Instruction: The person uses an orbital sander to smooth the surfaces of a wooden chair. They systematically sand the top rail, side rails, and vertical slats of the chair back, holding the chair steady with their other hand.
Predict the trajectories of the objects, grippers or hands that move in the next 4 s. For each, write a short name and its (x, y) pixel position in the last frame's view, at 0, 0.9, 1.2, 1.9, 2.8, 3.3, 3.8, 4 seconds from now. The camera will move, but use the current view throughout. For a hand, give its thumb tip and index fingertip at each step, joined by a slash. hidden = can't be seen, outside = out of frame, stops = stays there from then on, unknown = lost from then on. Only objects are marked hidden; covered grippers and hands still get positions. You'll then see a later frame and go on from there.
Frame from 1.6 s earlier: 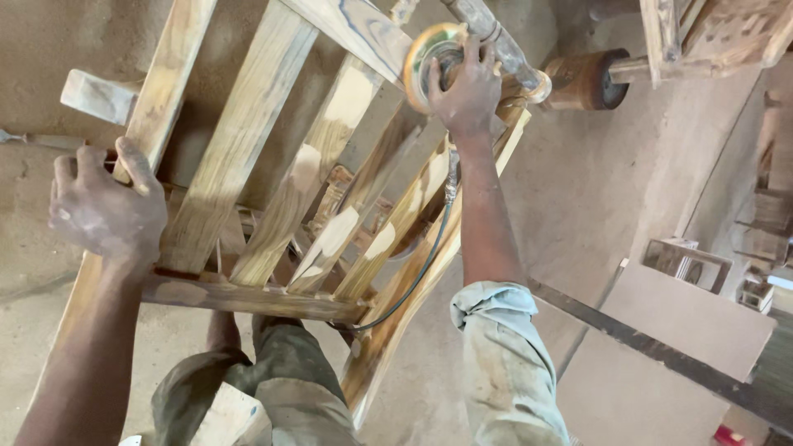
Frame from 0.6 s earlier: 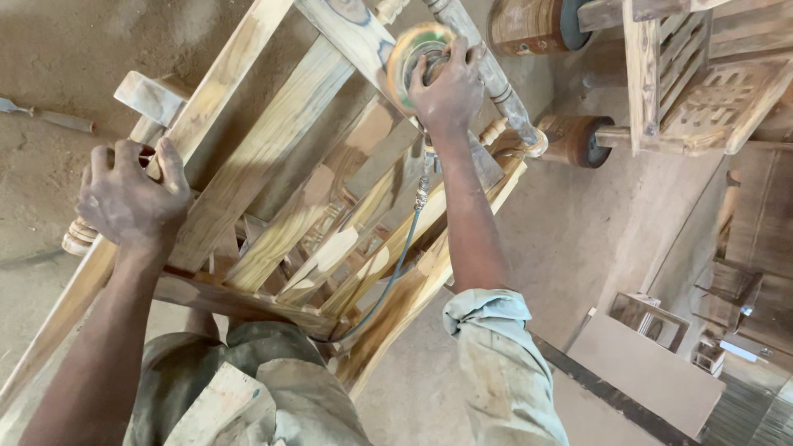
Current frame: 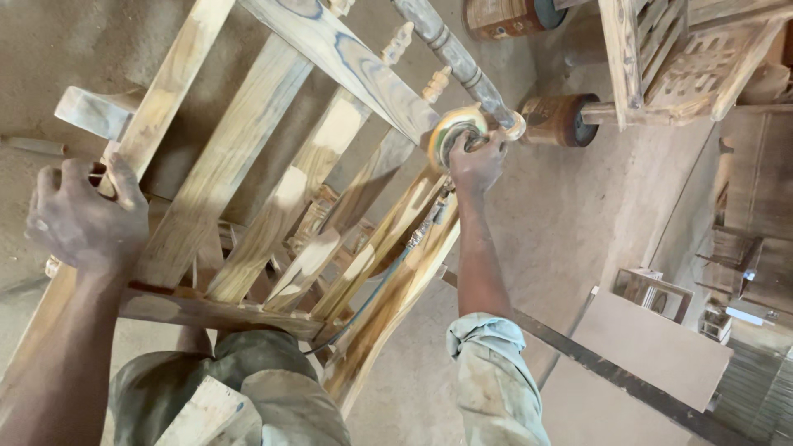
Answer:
round pneumatic orbital sander: (457, 139) (465, 148) (465, 147) (435, 100) (394, 67) (300, 28) outside (271, 53)
left hand: (109, 178)/(91, 187) (112, 173)/(99, 181) (112, 178)/(105, 183) (111, 182)/(101, 179) (113, 177)/(93, 182) (123, 172)/(99, 169) (133, 159)/(94, 157) (130, 156)/(96, 162)
right hand: (466, 132)/(489, 132) (471, 143)/(496, 141) (472, 138)/(494, 139) (440, 91)/(465, 88) (394, 62)/(420, 51) (301, 29)/outside outside (262, 64)/(288, 21)

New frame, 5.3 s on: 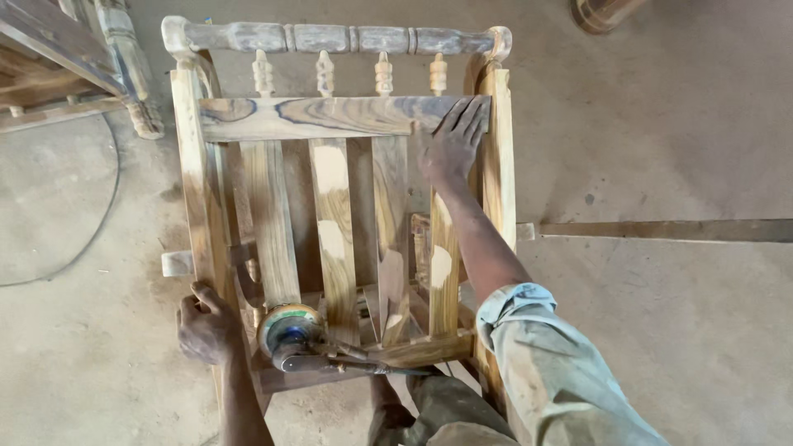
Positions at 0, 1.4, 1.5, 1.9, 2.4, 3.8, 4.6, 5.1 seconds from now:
round pneumatic orbital sander: (291, 339) (291, 339) (291, 339) (291, 339) (284, 335) (259, 180) (280, 342) (281, 344)
left hand: (195, 283)/(206, 298) (197, 286)/(207, 305) (198, 284)/(206, 296) (218, 291)/(196, 301) (297, 327)/(255, 352) (264, 171)/(224, 159) (287, 340)/(264, 340) (287, 342)/(269, 345)
right hand: (412, 118)/(465, 94) (353, 163)/(381, 112) (388, 160)/(426, 115) (435, 257)/(452, 218) (472, 231)/(493, 205) (475, 221)/(514, 202) (491, 224)/(521, 204) (493, 223)/(518, 206)

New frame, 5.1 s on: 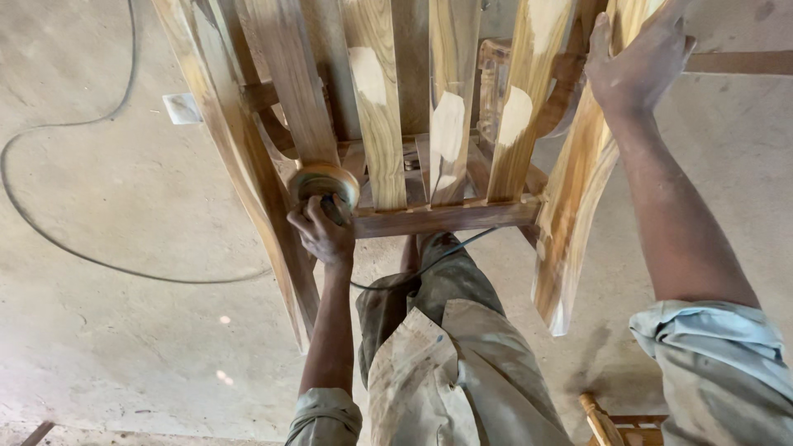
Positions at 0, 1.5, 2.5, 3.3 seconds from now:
round pneumatic orbital sander: (323, 196) (280, 17) outside (317, 172)
left hand: (330, 194)/(311, 196) (284, 14)/outside outside (324, 170)/(298, 171)
right hand: (613, 36)/(667, 1) (587, 39)/(659, 5) (594, 40)/(664, 1) (606, 36)/outside

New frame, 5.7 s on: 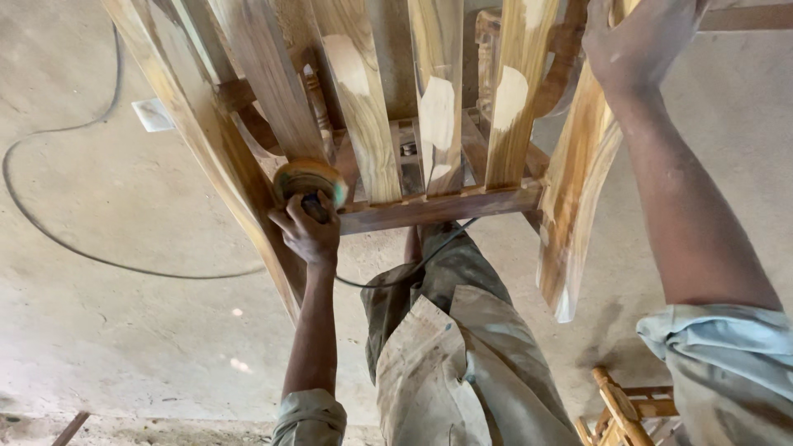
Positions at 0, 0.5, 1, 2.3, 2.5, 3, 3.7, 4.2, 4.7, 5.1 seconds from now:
round pneumatic orbital sander: (310, 195) (312, 194) (315, 164) outside outside outside outside (365, 131) outside (324, 43)
left hand: (320, 192)/(297, 195) (320, 191)/(299, 195) (324, 160)/(302, 162) outside outside outside outside (376, 129)/(348, 127) (351, 10)/outside (349, 23)/(289, 32)

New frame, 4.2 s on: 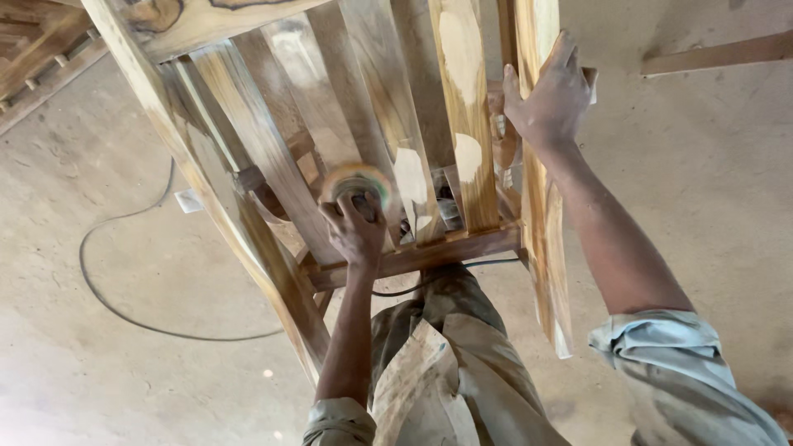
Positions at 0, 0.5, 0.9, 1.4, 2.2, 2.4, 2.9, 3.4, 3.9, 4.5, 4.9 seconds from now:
round pneumatic orbital sander: (357, 197) (303, 104) (313, 137) (338, 149) (317, 90) (316, 87) (320, 83) (369, 235) (366, 240) (335, 185) (294, 59)
left hand: (366, 194)/(341, 195) (331, 112)/(278, 90) (328, 122)/(287, 133) (296, 143)/(276, 129) (223, 135)/(150, 118) (226, 136)/(158, 119) (234, 131)/(154, 120) (240, 137)/(190, 133) (234, 139)/(194, 133) (226, 131)/(146, 130) (235, 133)/(156, 126)
right hand: (513, 74)/(565, 34) (502, 52)/(551, 33) (506, 51)/(565, 29) (325, 176)/(346, 128) (309, 95)/(328, 39) (308, 97)/(325, 45) (313, 97)/(333, 63) (361, 246)/(371, 229) (358, 252)/(370, 238) (326, 195)/(345, 171) (287, 87)/(311, 34)

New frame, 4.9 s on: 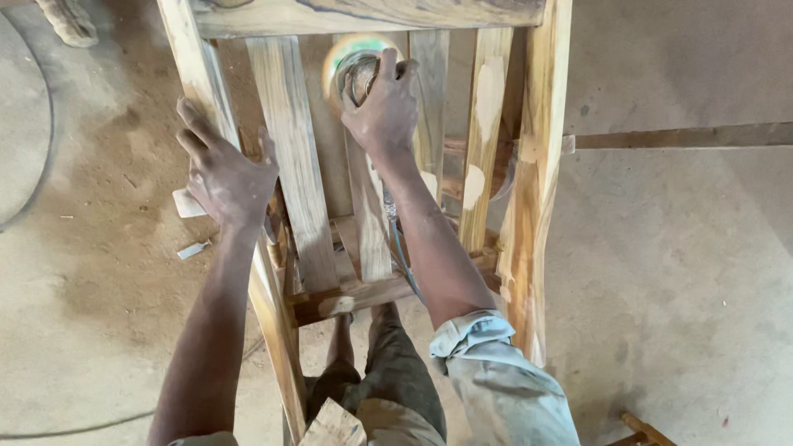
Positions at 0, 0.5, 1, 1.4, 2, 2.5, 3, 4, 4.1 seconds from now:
round pneumatic orbital sander: (361, 72) (367, 73) (382, 77) (375, 76) (360, 109) (361, 256) (338, 264) (396, 73) (437, 69)
left hand: (258, 132)/(174, 105) (258, 126)/(170, 98) (212, 349)/(185, 351) (241, 373)/(225, 379) (138, 267)/(124, 267) (239, 164)/(188, 164) (227, 165)/(167, 162) (247, 171)/(199, 172) (245, 167)/(199, 173)
right hand: (342, 96)/(387, 54) (352, 80)/(392, 55) (362, 90)/(400, 55) (363, 81)/(393, 51) (344, 133)/(374, 88) (343, 286)/(361, 249) (318, 303)/(331, 261) (376, 65)/(430, 22) (422, 69)/(472, 40)

